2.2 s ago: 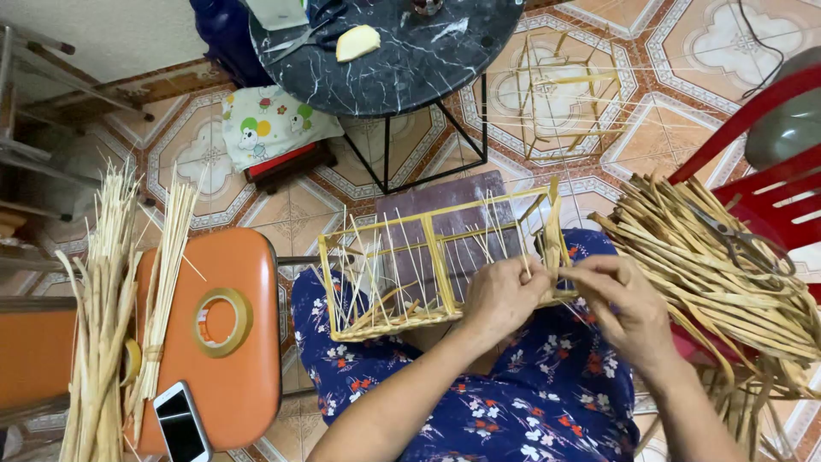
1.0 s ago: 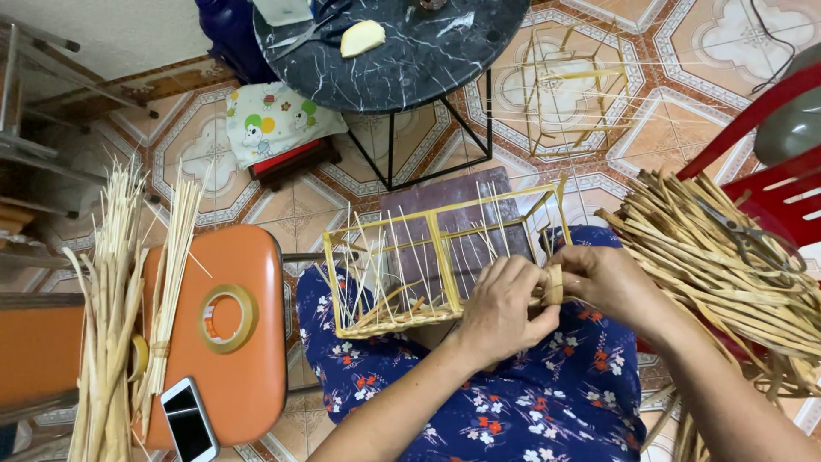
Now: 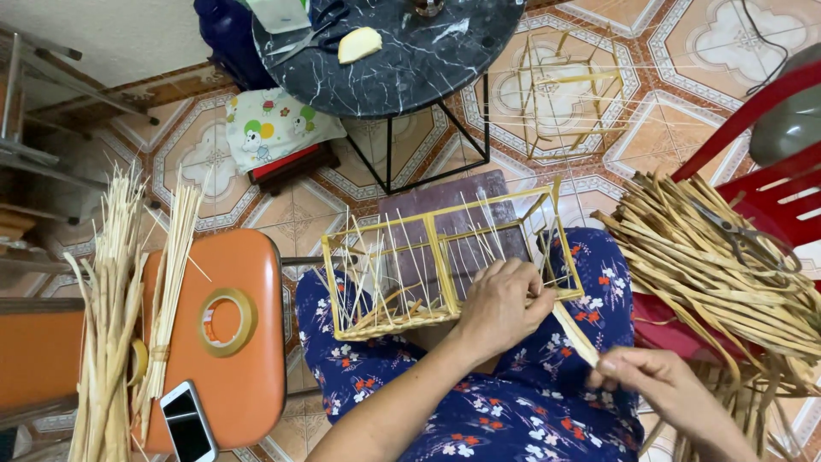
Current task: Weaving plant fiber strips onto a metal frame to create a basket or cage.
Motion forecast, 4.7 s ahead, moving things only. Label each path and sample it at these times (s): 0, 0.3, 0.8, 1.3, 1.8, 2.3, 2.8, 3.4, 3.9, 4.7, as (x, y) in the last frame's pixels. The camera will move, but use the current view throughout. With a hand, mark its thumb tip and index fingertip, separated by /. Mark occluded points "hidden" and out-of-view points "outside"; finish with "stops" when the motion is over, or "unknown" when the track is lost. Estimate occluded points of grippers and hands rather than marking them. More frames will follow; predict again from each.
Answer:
short dried fiber strip: (577, 336) (576, 330) (565, 296) (556, 258) (561, 267) (549, 257) (564, 278) (561, 277) (555, 276) (563, 283)
left hand: (552, 292)/(531, 297) (553, 292)/(530, 297) (555, 305)/(549, 297) (557, 284)/(556, 283) (563, 314)/(551, 287) (567, 303)/(555, 297) (554, 298)/(549, 288) (564, 305)/(547, 282) (560, 304)/(542, 273) (556, 293)/(551, 289)
right hand: (612, 363)/(599, 378) (578, 321)/(568, 340) (589, 314)/(585, 299) (570, 297)/(560, 285) (582, 261)/(556, 242) (562, 283)/(545, 256) (573, 278)/(567, 260) (573, 273)/(572, 264) (557, 267)/(560, 266) (577, 304)/(577, 288)

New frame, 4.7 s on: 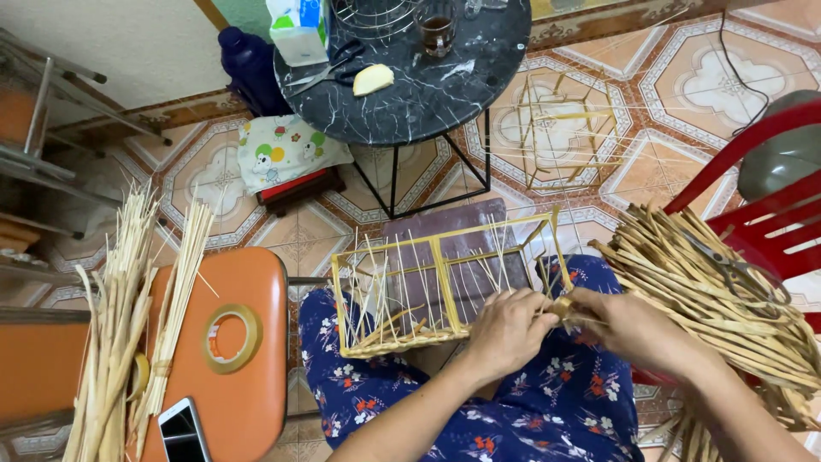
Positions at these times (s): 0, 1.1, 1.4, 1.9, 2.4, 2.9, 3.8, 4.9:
short dried fiber strip: (561, 307) (586, 345) (581, 335) (577, 295) (567, 300) (568, 308) (566, 311) (577, 321)
left hand: (555, 316)/(549, 313) (571, 328)/(571, 314) (565, 315)/(563, 320) (568, 315)/(560, 317) (570, 316)/(560, 315) (568, 330)/(556, 316) (568, 326)/(550, 301) (571, 313)/(559, 309)
right hand: (574, 328)/(573, 312) (628, 343)/(602, 334) (595, 340)/(590, 353) (608, 299)/(584, 305) (586, 303)/(570, 279) (580, 310)/(570, 292) (574, 302)/(573, 293) (588, 331)/(591, 321)

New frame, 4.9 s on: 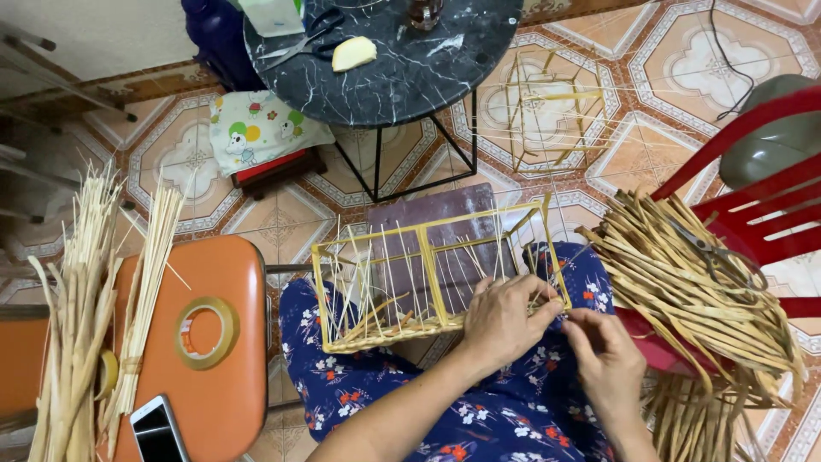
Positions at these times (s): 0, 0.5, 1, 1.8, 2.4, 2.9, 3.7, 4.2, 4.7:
left hand: (560, 305)/(548, 300) (560, 303)/(548, 302) (559, 298)/(547, 298) (556, 307)/(552, 307) (558, 311)/(558, 297) (554, 316)/(562, 301) (563, 317)/(559, 307) (561, 315)/(561, 307) (523, 299)/(516, 280)
right hand: (575, 322)/(578, 312) (565, 315)/(570, 315) (564, 313)/(573, 313) (590, 284)/(589, 308) (579, 293)/(569, 282) (576, 294)/(564, 282) (581, 299)/(583, 291) (587, 301)/(587, 289) (573, 316)/(584, 294)

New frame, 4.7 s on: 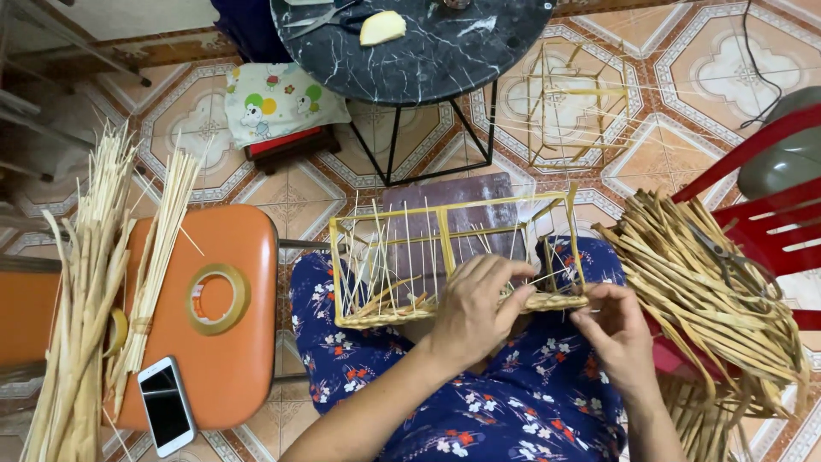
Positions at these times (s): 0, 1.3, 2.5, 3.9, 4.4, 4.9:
left hand: (533, 292)/(527, 273) (387, 339)/(378, 323) (342, 310)/(352, 297) (341, 306)/(361, 304) (333, 314)/(335, 304) (330, 322)/(338, 318)
right hand: (579, 315)/(592, 293) (465, 348)/(462, 317) (514, 311)/(507, 292) (731, 205)/(736, 195) unknown

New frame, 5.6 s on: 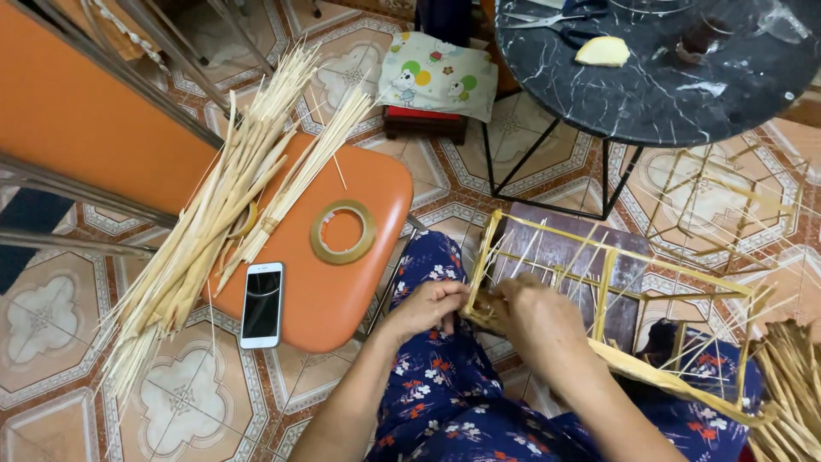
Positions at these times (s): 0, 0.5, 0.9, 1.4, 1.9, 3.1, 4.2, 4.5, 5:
long dried fiber strip: (641, 370) (642, 374) (631, 399) (550, 394) (532, 374) (548, 402) (529, 372) (524, 375) (519, 375)
left hand: (463, 300)/(477, 300) (453, 294)/(460, 292) (400, 279)/(412, 273) (437, 294)/(448, 291) (477, 318)/(495, 300) (487, 323)/(497, 297) (495, 322)/(512, 313) (492, 308)/(503, 308) (489, 294)/(493, 287)
right hand: (493, 300)/(500, 293) (496, 318)/(497, 300) (530, 341)/(530, 330) (564, 419)/(560, 412) (540, 379)/(543, 345) (552, 352)/(551, 335) (539, 353)/(545, 330) (535, 366)/(542, 350) (515, 389)/(523, 373)

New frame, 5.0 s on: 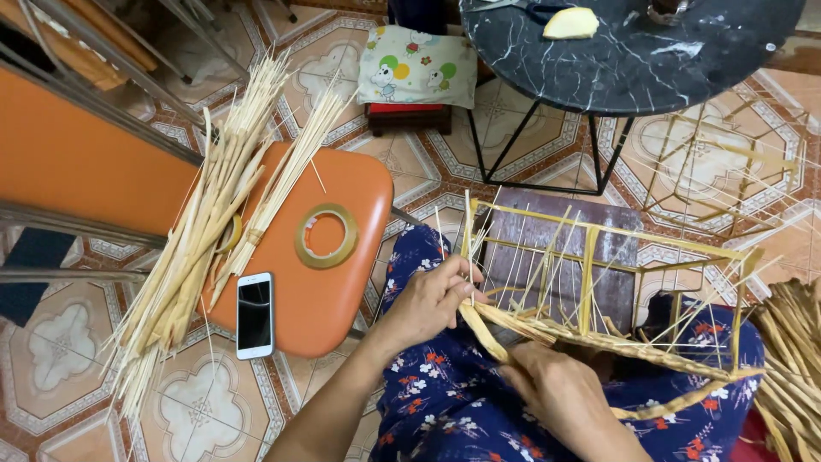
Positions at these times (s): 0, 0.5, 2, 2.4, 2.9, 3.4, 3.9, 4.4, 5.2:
rectangular yellow basket frame: (591, 284) (594, 284) (595, 281) (592, 279) (590, 282) (587, 282) (583, 282) (564, 274) (560, 317)
long dried fiber strip: (507, 358) (597, 330) (620, 371) (630, 362) (664, 384) (644, 394) (644, 388) (601, 396) (601, 396)
left hand: (468, 281)/(472, 273) (489, 303)/(486, 297) (497, 298)/(504, 305) (492, 306)/(492, 285) (511, 313)/(507, 307) (507, 302)/(510, 304) (489, 307)/(491, 292) (445, 275)/(446, 266) (450, 342)/(466, 328)
right hand: (506, 372)/(513, 355) (521, 342)/(519, 329) (728, 439)/(721, 426) (610, 388)/(611, 364) (557, 325)/(547, 294) (534, 330)/(534, 295) (539, 320)/(550, 318) (733, 385)/(723, 366) unknown

